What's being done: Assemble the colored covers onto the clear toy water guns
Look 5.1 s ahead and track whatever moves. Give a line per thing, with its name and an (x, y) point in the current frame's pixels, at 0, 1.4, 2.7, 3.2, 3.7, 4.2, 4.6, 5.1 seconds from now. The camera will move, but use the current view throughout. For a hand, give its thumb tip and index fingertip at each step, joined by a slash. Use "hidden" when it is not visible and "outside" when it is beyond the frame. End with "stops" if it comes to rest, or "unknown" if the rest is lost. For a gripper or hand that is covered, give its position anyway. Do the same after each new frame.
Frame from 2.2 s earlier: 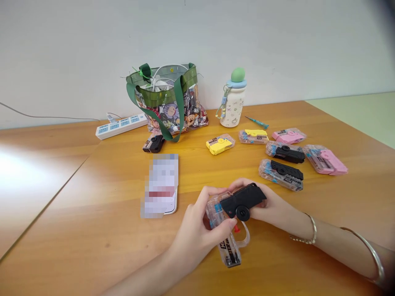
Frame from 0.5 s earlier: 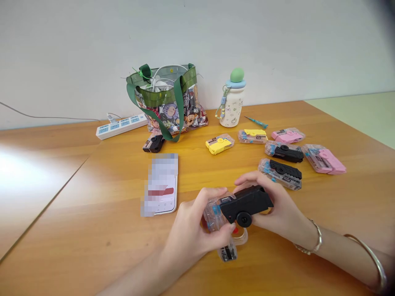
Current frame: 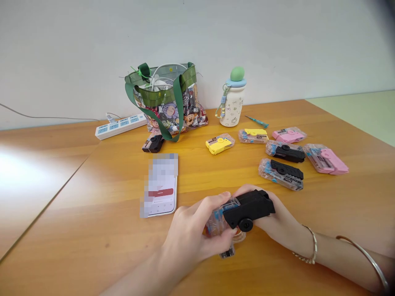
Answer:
clear water gun body: (223, 227) (221, 227) (219, 217) (219, 223) (215, 226) (208, 211) (209, 215) (210, 217)
black gun cover: (249, 208) (241, 200) (245, 197) (249, 206) (246, 208) (251, 172) (245, 186) (241, 166)
small black disc: (246, 224) (238, 208) (240, 202) (242, 212) (244, 221) (240, 210) stops
left hand: (224, 224)/(228, 199) (226, 209)/(222, 196) (221, 196)/(216, 188) (218, 201)/(220, 192) (217, 195)/(222, 193) (217, 196)/(215, 192) (217, 191)/(219, 180) (234, 172)/(236, 176)
right hand: (237, 214)/(234, 207) (238, 203)/(232, 195) (244, 198)/(235, 191) (243, 210)/(240, 201) (253, 216)/(249, 218) (245, 175)/(246, 169) (240, 192)/(239, 180) (251, 168)/(257, 160)

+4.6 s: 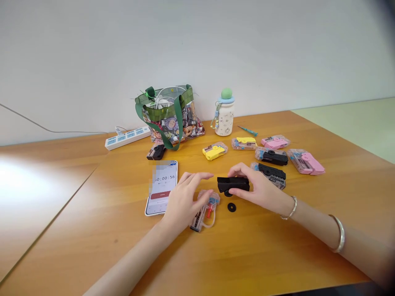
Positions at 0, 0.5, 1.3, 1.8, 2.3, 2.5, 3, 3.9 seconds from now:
black gun cover: (233, 184) (229, 167) (216, 167) (218, 167) (216, 165) (214, 168) (215, 171) (233, 174)
small black disc: hidden hidden hidden hidden hidden hidden (234, 182) (235, 199)
left hand: (210, 189)/(213, 180) (223, 172)/(226, 176) (215, 175)/(213, 184) (216, 173)/(218, 182) (214, 172)/(214, 183) (213, 174)/(213, 184) (213, 178)/(211, 185) (216, 190)/(218, 185)
right hand: (229, 189)/(229, 179) (237, 168)/(241, 161) (224, 175)/(226, 175) (224, 176)/(225, 178) (221, 173)/(222, 175) (221, 171)/(223, 173) (236, 186)/(238, 187) (238, 178)/(235, 171)

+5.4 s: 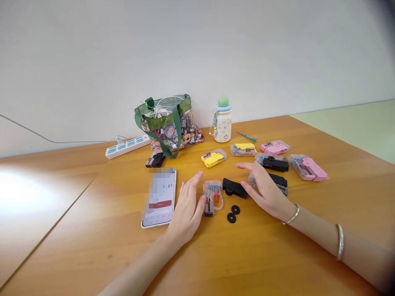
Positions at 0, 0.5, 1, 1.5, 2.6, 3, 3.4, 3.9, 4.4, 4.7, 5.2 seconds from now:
black gun cover: (235, 188) (235, 188) (235, 188) (236, 178) (223, 188) (228, 193) (225, 192) (226, 193) (230, 197) (239, 205) (214, 197)
small black disc: (235, 210) (235, 210) (238, 195) (249, 179) (236, 201) (232, 205) (231, 203) (232, 202) hidden hidden hidden
left hand: (202, 194)/(203, 174) (216, 206)/(219, 185) (221, 184)/(226, 178) (235, 182)/(225, 184) (222, 201)/(226, 203) (229, 210)/(229, 209) (227, 207)/(227, 209) (224, 207)/(224, 214) (224, 205)/(228, 205) (228, 208)/(239, 207) (213, 196)/(220, 194)
right hand: (243, 181)/(237, 167) (235, 205)/(230, 203) (237, 195)/(239, 197) (245, 178)/(250, 181) (239, 204)/(233, 199) (237, 205)/(236, 209) (234, 207)/(237, 211) (230, 205)/(231, 202) (234, 202)/(235, 204) (246, 199)/(244, 209) (255, 219)/(250, 219)

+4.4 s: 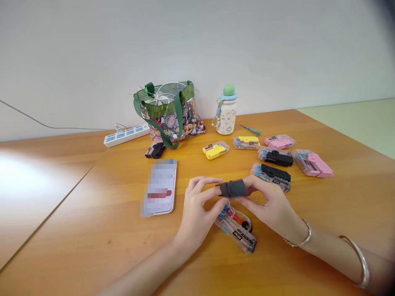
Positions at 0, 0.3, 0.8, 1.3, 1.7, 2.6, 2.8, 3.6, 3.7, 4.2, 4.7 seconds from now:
black gun cover: (233, 189) (242, 198) (216, 189) (220, 192) (228, 201) (230, 205) (230, 204) (231, 208) stops
small black disc: (245, 225) (245, 225) (245, 225) (246, 217) (244, 193) (237, 201) (237, 199) (236, 203) (235, 203) (235, 199) (240, 203)
left hand: (225, 197)/(229, 198) (230, 200)/(241, 200) (214, 188)/(222, 186) (220, 192)/(225, 195) (229, 205)/(231, 201) (233, 211)/(228, 214) (233, 209)/(230, 212) (236, 211)/(230, 218) (236, 211)/(230, 218) (233, 209)/(227, 220) (233, 207)/(230, 219)
right hand: (236, 194)/(237, 197) (249, 192)/(246, 202) (256, 212)/(251, 212) (246, 215)/(245, 215) (237, 196)/(246, 196) (231, 204)/(237, 201) (232, 200)/(238, 198) (235, 199)/(239, 203) (234, 200)/(238, 204) (230, 201)/(243, 207) (237, 198)/(246, 210)

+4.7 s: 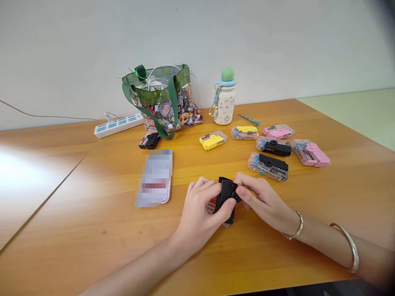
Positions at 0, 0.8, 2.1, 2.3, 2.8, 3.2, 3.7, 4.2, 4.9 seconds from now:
clear water gun body: (220, 215) (220, 215) (224, 179) (219, 174) (216, 181) (213, 182) (215, 183) (218, 190) (220, 197)
black gun cover: (226, 197) (224, 188) (246, 173) (241, 177) (252, 171) (244, 168) (242, 177) (238, 190) (238, 194)
small black disc: (237, 192) (232, 186) hidden hidden hidden hidden hidden hidden hidden
left hand: (230, 197)/(226, 208) (223, 189)/(221, 193) (224, 187)/(213, 160) (219, 170)/(213, 156) (216, 173)/(216, 163) (216, 172)/(217, 165) (218, 175)/(219, 169) (221, 185)/(221, 181) (225, 192)/(222, 189)
right hand: (234, 187)/(243, 199) (231, 188)/(235, 190) (246, 163)/(239, 158) (240, 171)/(237, 161) (240, 169)/(251, 163) (239, 167)/(235, 158) (229, 187)/(234, 178) (223, 203)/(227, 189) (228, 209)/(230, 195)

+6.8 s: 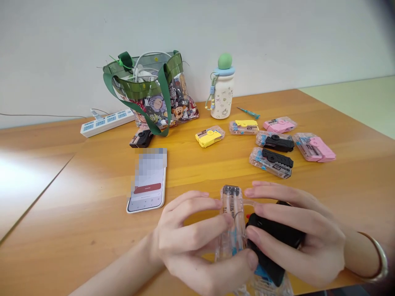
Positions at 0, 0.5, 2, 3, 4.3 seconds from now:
clear water gun body: (235, 243) (223, 196) (220, 169) (220, 169) hidden
black gun cover: (275, 241) (252, 199) (227, 166) (227, 166) hidden
water gun with pink cover: (280, 125) (280, 125) (275, 125) (237, 132) (227, 177)
left hand: (233, 241)/(244, 260) (233, 212)/(221, 196) (266, 175)/(293, 170) (318, 165)/(345, 157) (221, 179)/(220, 157)
right hand: (253, 221)/(245, 225) (235, 221)/(234, 188) (272, 121)/(272, 115) (245, 138)/(236, 127) (230, 162)/(227, 169)

